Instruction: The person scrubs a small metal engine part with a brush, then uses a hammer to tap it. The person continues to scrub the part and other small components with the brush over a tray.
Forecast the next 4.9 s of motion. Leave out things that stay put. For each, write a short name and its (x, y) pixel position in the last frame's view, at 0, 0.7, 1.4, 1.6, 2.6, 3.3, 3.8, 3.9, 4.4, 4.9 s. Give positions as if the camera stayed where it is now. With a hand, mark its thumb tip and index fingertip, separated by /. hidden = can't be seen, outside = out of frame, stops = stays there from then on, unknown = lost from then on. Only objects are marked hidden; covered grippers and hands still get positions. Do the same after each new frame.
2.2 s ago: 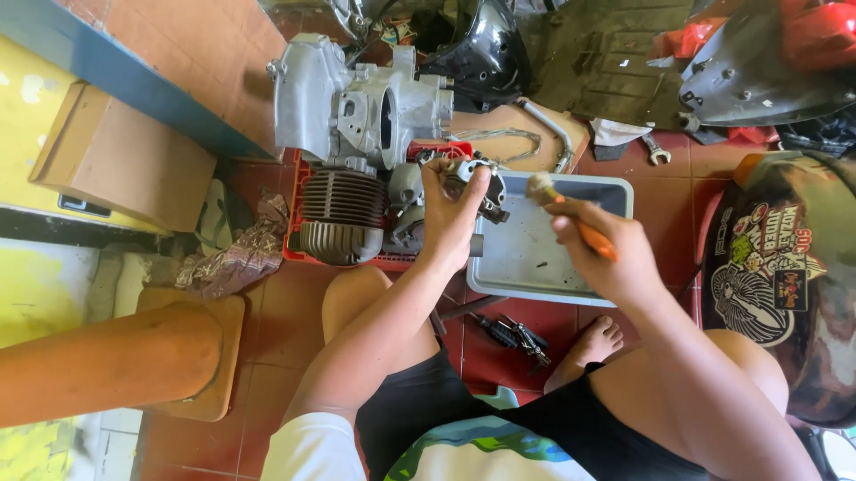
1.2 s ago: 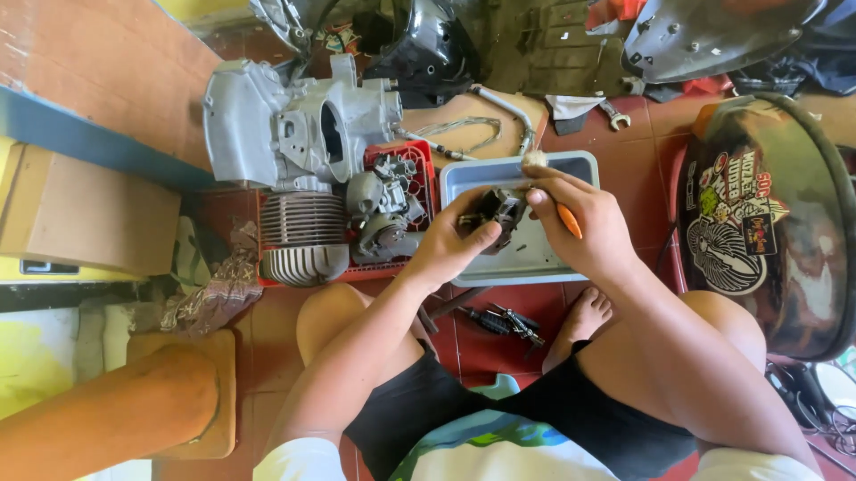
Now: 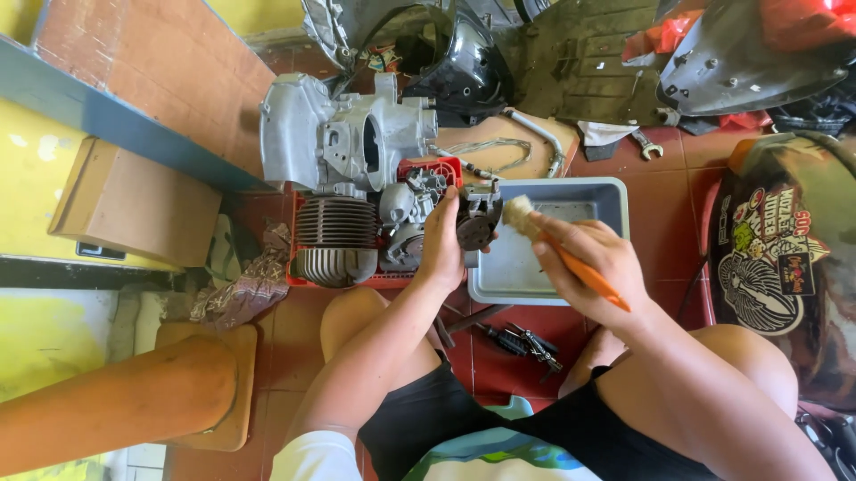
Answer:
round grey metal engine part: (477, 219) (476, 216) (477, 211) (480, 211) (489, 222) (485, 221) (487, 228) (491, 230) (496, 220) (521, 238)
orange-handled paintbrush: (562, 251) (559, 238) (564, 239) (560, 245) (572, 253) (587, 245) (592, 269) (609, 273) (596, 269) (617, 237)
left hand: (451, 184)/(482, 196) (438, 177)/(479, 187) (445, 179)/(470, 167) (444, 183)/(469, 171) (466, 189)/(491, 204) (449, 184)/(492, 202) (455, 190)/(502, 201) (458, 196)/(505, 197) (512, 221)/(508, 186) (543, 247)/(526, 195)
right hand: (540, 249)/(535, 225) (533, 222)/(521, 200) (538, 223)/(522, 209) (535, 229)/(523, 214) (546, 243)/(542, 226) (564, 230)/(557, 200) (561, 249)/(550, 228) (587, 257)/(576, 229) (562, 255)/(556, 232) (585, 225)/(580, 200)

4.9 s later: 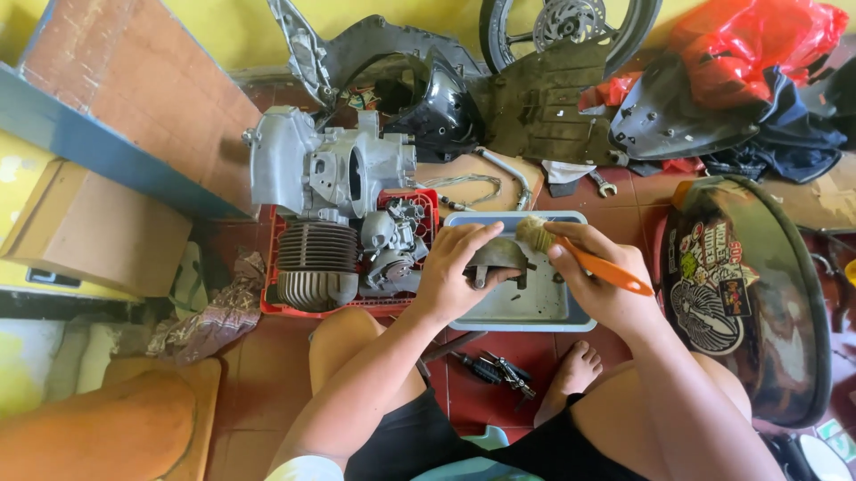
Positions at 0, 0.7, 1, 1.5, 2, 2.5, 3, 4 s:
round grey metal engine part: (498, 261) (490, 264) (496, 259) (501, 242) (494, 238) (492, 240) (494, 254) (485, 247)
orange-handled paintbrush: (582, 259) (542, 274) (551, 273) (564, 266) (552, 276) (559, 281) (547, 306) (564, 265)
left hand: (517, 269)/(502, 221) (514, 277)/(491, 216) (506, 272)/(487, 214) (508, 269)/(477, 207) (504, 262)/(477, 198) (506, 265)/(472, 208) (512, 286)/(480, 225) (481, 266)/(488, 219)
right hand: (553, 249)/(549, 226) (497, 290)/(502, 253) (517, 276)/(513, 261) (538, 252)/(533, 249) (519, 256)/(520, 233) (516, 275)/(540, 248) (509, 291)/(524, 277) (554, 246)/(542, 260)

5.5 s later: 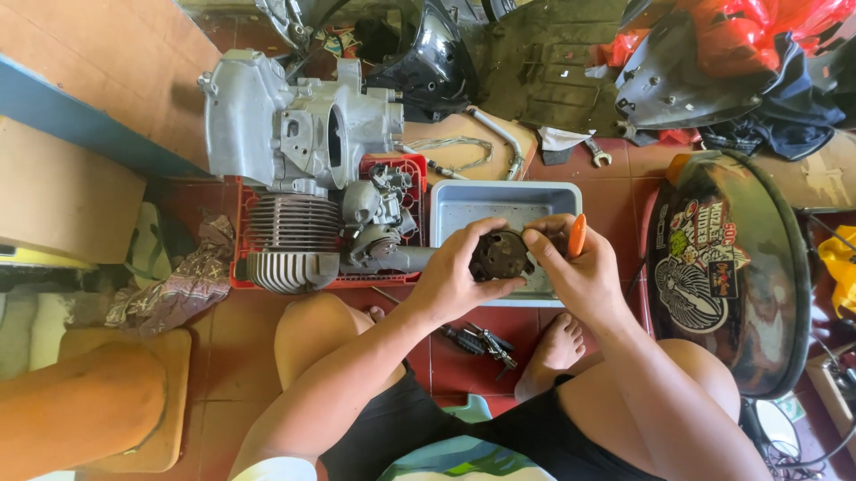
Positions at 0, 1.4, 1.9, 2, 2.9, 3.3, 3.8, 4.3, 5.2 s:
round grey metal engine part: (500, 255) (508, 243) (498, 253) (499, 248) (482, 244) (480, 240) (483, 260) (484, 260) (482, 235)
orange-handled paintbrush: (572, 243) (564, 248) (546, 276) (546, 277) (533, 271) (529, 275) (521, 302) (522, 303) (525, 268)
left hand: (519, 284)/(503, 219) (502, 277)/(496, 213) (446, 243)/(481, 208) (450, 237)/(480, 205) (437, 213)/(468, 191) (434, 214)/(462, 188) (433, 238)/(467, 210) (431, 240)/(463, 215) (428, 215)/(454, 197)
right hand: (530, 231)/(530, 227) (532, 240)/(529, 209) (498, 282)/(512, 216) (496, 276)/(518, 216) (484, 286)/(490, 218) (479, 276)/(507, 219) (470, 288)/(513, 242) (469, 288)/(517, 253) (470, 264)/(508, 214)

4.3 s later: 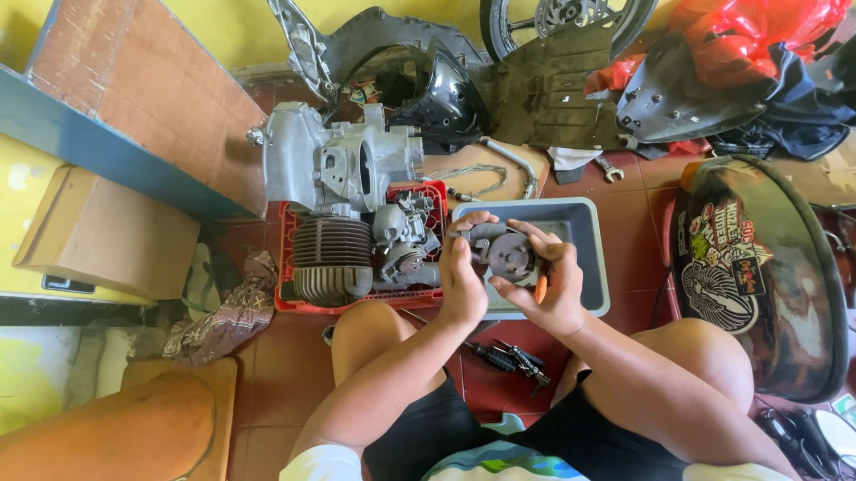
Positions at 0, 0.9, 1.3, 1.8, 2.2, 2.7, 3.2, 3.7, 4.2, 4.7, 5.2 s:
round grey metal engine part: (503, 253) (500, 234) (496, 231) (488, 224) (489, 229) (489, 264) (489, 266) (490, 273) (492, 272) (502, 275) (465, 245)
orange-handled paintbrush: (540, 287) (539, 258) (532, 250) (586, 227) (558, 253) (570, 258) (569, 256) (581, 241) (575, 251) (573, 248) (549, 266)
left hand: (454, 238)/(481, 216) (451, 221)/(472, 204) (447, 214)/(470, 200) (449, 203)/(470, 188) (469, 209)/(488, 195) (469, 220)/(496, 213) (476, 220)/(506, 214) (487, 226)/(518, 220) (489, 229)/(522, 221) (489, 231)/(511, 209) (435, 208)/(467, 197)
right hand: (491, 278)/(531, 243) (491, 259)/(521, 211) (491, 259)/(519, 212) (621, 188)/(553, 201) (530, 233)/(526, 225) (535, 245)/(538, 257) (525, 242)/(528, 251) (547, 220)/(537, 232) (542, 228)/(534, 241) (548, 219)/(542, 216) (515, 245)/(505, 237)

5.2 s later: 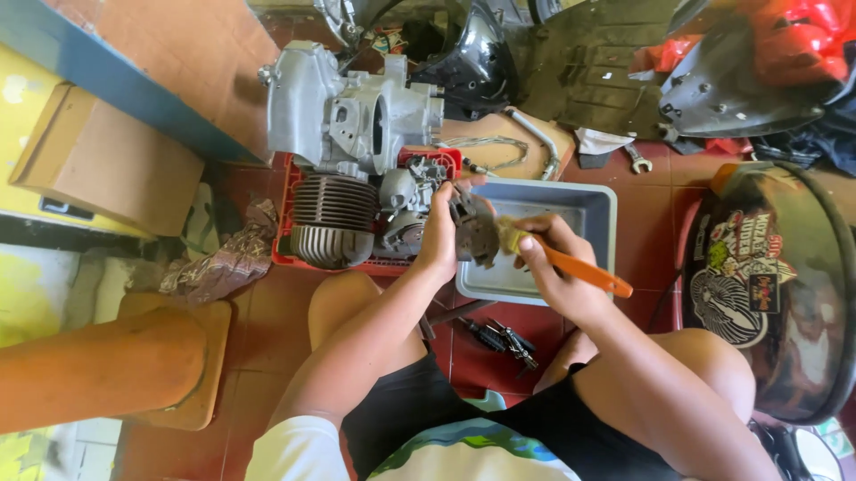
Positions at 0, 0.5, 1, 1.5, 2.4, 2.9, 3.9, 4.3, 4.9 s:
round grey metal engine part: (473, 227) (462, 220) (481, 225) (458, 205) (491, 239) (452, 204) (431, 217) (430, 216) (442, 218)
orange-handled paintbrush: (559, 261) (575, 254) (583, 240) (535, 258) (508, 267) (496, 271) stops
left hand: (448, 183)/(483, 175) (428, 182)/(465, 166) (444, 181)/(483, 167) (419, 174)/(448, 173) (456, 197)/(485, 196) (416, 161)/(461, 163) (406, 168)/(439, 172) (405, 172)/(436, 174) (422, 174)/(454, 180)
right hand: (528, 236)/(518, 226) (530, 239)/(522, 248) (556, 217)/(542, 212) (519, 263)/(529, 265) (492, 339)/(492, 325) (509, 339)/(512, 316) (498, 310)/(499, 305) (502, 316)/(505, 307) (524, 325)/(543, 307)

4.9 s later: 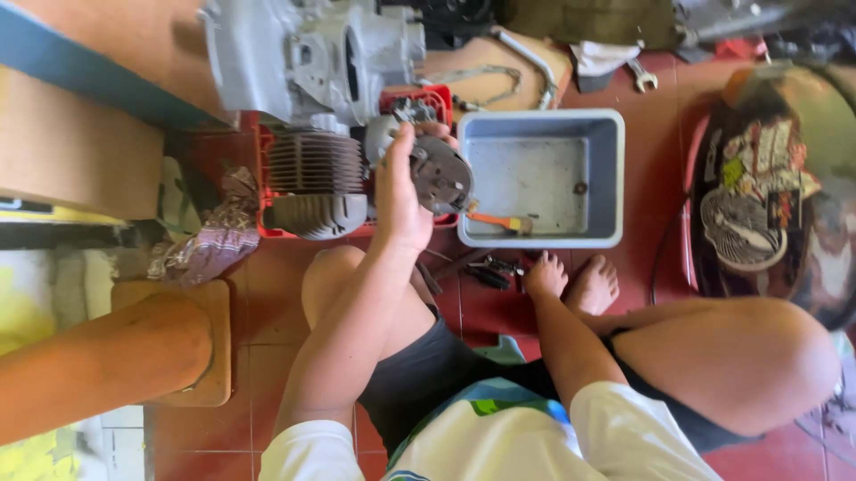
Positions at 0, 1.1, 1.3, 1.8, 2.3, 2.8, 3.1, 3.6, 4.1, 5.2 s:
round grey metal engine part: (435, 174) (426, 165) (441, 161) (447, 167) (453, 164) (455, 153) (474, 169) (474, 165) (429, 143) (449, 132)
black-handled screwdriver: hidden (508, 219) (526, 205) (549, 184) (563, 179) (590, 168) (573, 200) (550, 192) (537, 181) (554, 174)
left hand: (405, 124)/(443, 127) (381, 130)/(406, 121) (396, 131)/(415, 122) (400, 149)/(406, 136) (411, 143)/(418, 133) (421, 115)/(442, 111) (445, 131)/(464, 128) (448, 129)/(462, 127) (392, 109)/(419, 105) (406, 104)/(434, 99)
right hand: (526, 269)/(545, 249) (503, 213)/(488, 207) (509, 201)/(504, 188) (523, 183)/(520, 171) (538, 181)/(532, 173) (533, 186)/(544, 156) (516, 199)/(524, 183) (516, 189)/(522, 175) (520, 184)/(515, 164) (528, 184)/(534, 165)

